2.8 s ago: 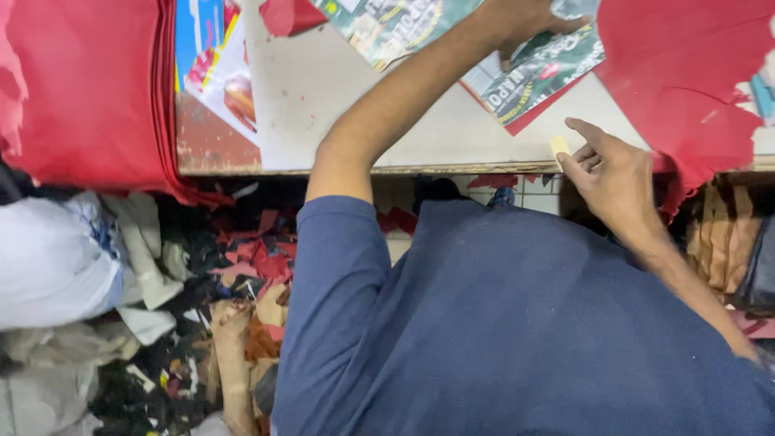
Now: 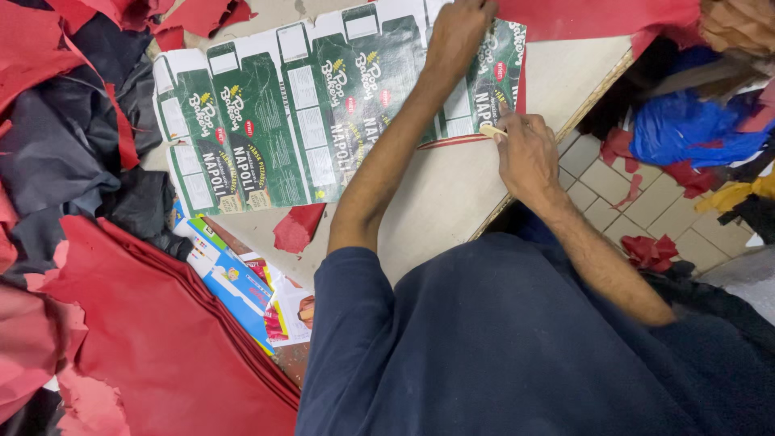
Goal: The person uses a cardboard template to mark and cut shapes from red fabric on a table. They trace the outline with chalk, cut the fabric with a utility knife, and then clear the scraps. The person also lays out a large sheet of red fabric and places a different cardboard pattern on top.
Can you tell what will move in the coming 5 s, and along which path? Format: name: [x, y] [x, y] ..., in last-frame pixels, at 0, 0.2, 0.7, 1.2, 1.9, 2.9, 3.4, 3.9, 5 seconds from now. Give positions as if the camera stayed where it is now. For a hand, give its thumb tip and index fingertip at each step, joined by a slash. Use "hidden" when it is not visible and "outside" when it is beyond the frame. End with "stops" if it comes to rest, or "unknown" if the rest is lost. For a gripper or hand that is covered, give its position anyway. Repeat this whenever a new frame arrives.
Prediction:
yellow tailor's chalk: [490, 131] [518, 99] [534, 36] [531, 54] [478, 127] [478, 83] [485, 85] [484, 87] [513, 35]
left hand: [488, 27]/[493, 13] [500, 93]/[510, 33] [496, 135]/[520, 26] [495, 135]/[521, 26] [475, 89]/[469, 10] unknown
right hand: [499, 138]/[502, 124] [526, 101]/[531, 96] [535, 41]/[541, 21] [527, 63]/[535, 45] [488, 132]/[492, 119] [487, 90]/[495, 68] [493, 87]/[501, 78] [493, 89]/[499, 80] [517, 44]/[513, 29]

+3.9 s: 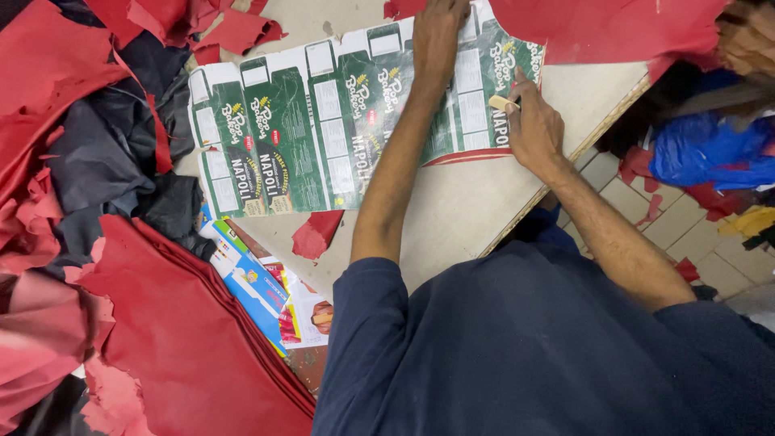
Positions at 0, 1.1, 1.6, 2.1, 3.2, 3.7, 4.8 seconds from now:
green printed cardboard template: [357, 119] [351, 133] [351, 139] [353, 135] [352, 133] [349, 129] [340, 127]
yellow tailor's chalk: [501, 104] [539, 48] [500, 27] outside [470, 4] [420, 18] outside
left hand: [471, 8]/outside [518, 83]/[473, 39] [523, 90]/[480, 41] [530, 91]/[479, 41] [527, 91]/[474, 33] [531, 85]/[477, 36] [481, 74]/[443, 20]
right hand: [510, 106]/[516, 98] [535, 64]/[532, 49] [492, 47]/[498, 37] [480, 19]/outside [471, 17]/[471, 7] [426, 32]/[421, 21] [492, 37]/outside

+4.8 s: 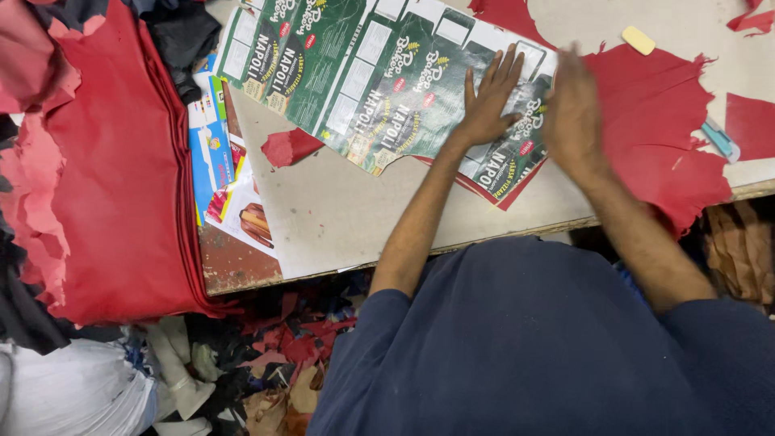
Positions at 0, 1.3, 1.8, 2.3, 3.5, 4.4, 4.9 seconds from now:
green printed cardboard template: [381, 75] [413, 97] [414, 96] [413, 93] [418, 68] [342, 41] hidden
left hand: [526, 118]/[528, 48] [446, 126]/[456, 89] [452, 122]/[456, 82] [448, 112]/[456, 76] [455, 82]/[459, 48] [417, 79]/[427, 57] [407, 105]/[408, 76]

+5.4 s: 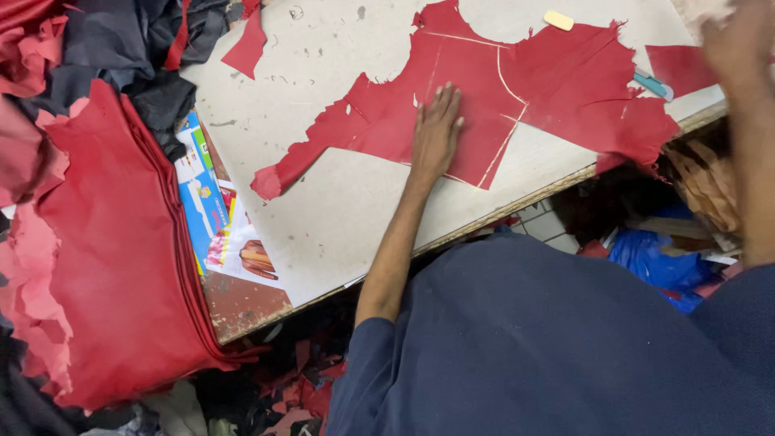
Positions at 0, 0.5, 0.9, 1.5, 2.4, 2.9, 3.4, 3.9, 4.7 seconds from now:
light blue utility knife: [651, 85] [636, 75] [722, 78] [530, 137] [539, 136] [527, 154] [518, 154] [500, 185] [481, 209]
red fabric piece with chalk outline: [466, 107] [455, 101] [459, 120] [480, 142] [476, 138] [474, 136] [462, 124] [460, 124] [456, 120]
left hand: [463, 121]/[459, 90] [500, 180]/[500, 140] [461, 107]/[489, 83] [543, 123]/[580, 106] unknown

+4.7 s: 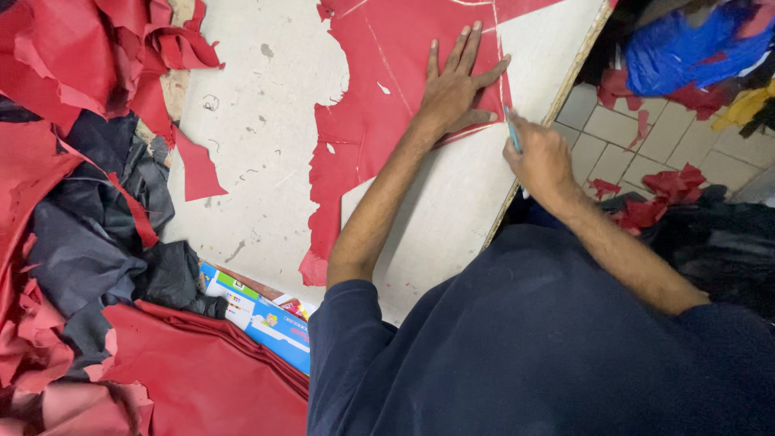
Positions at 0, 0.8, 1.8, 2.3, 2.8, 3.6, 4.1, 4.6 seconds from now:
light blue utility knife: [513, 133] [533, 99] [537, 25] outside [471, 4] outside [480, 6] outside
red fabric piece with chalk outline: [414, 73] [415, 53] [437, 58] [440, 66] [426, 69] [408, 71] [408, 64] [411, 64]
left hand: [493, 128]/[508, 60] [487, 104]/[487, 60] [475, 46]/[458, 1] [461, 32]/outside [448, 41]/outside [430, 48]/outside [433, 35]/outside [376, 22]/outside
right hand: [509, 144]/[511, 115] [529, 111]/[533, 83] [528, 52]/[530, 22] outside [476, 13]/outside outside [494, 13]/outside outside

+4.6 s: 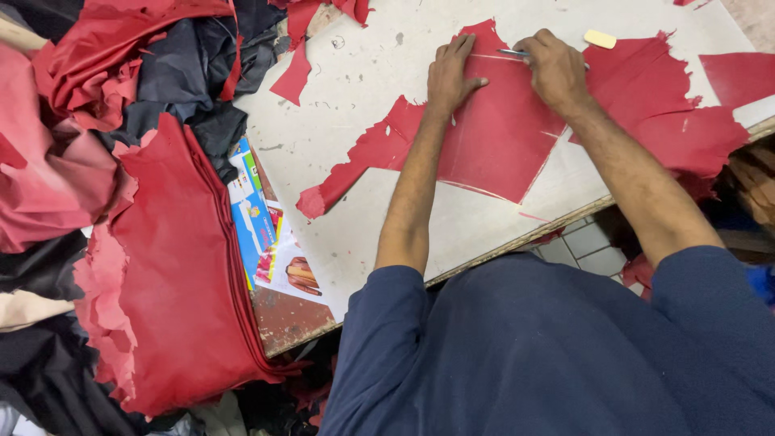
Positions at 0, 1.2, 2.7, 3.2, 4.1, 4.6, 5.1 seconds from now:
light blue utility knife: [518, 53] [603, 67] [521, 95] [484, 204] [487, 183] [471, 165] [498, 173]
red fabric piece with chalk outline: [494, 127] [499, 128] hidden hidden [521, 129] [504, 123] [499, 137]
red fabric offcut: [660, 109] [651, 110] [630, 127] stops
right hand: [528, 56]/[518, 48] [609, 62]/[603, 60] [515, 99]/[524, 88] [479, 208]/[487, 193] [500, 190]/[490, 177] [474, 175]/[467, 163] [502, 180]/[491, 171]

